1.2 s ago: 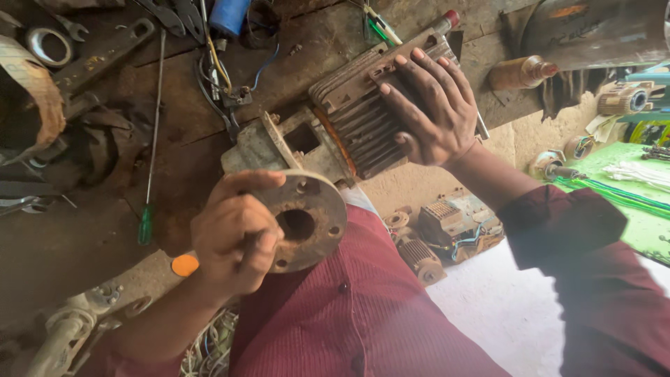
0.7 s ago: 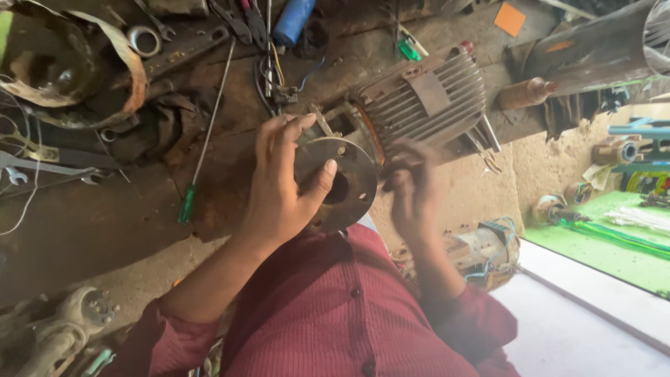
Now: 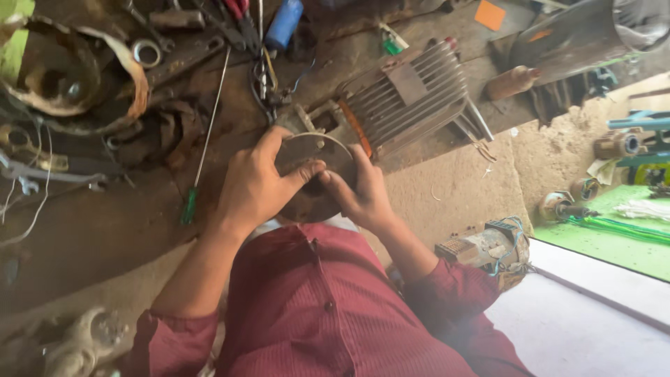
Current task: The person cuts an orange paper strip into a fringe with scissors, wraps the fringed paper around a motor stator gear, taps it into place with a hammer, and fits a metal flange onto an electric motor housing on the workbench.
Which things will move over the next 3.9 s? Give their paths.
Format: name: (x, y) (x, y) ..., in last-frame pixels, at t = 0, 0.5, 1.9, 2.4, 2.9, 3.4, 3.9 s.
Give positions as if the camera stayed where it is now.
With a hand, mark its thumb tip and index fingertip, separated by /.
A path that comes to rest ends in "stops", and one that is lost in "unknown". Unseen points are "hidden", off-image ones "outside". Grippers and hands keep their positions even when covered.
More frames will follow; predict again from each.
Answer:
round metal flange with pump bracket and rotor: (312, 160) (278, 179) (82, 202) (90, 203) (88, 203) (99, 212) (99, 212)
left hand: (323, 165)/(298, 142) (275, 183)/(259, 161) (73, 213)/(32, 198) (89, 219)/(6, 211) (46, 238)/outside (319, 146)/(300, 114) (380, 133)/(338, 76)
right hand: (324, 174)/(336, 153) (284, 195)/(301, 169) (96, 227)/(117, 169) (209, 196)/(217, 180) (392, 160)/(392, 148) (374, 150)/(401, 115) (370, 156)/(398, 114)

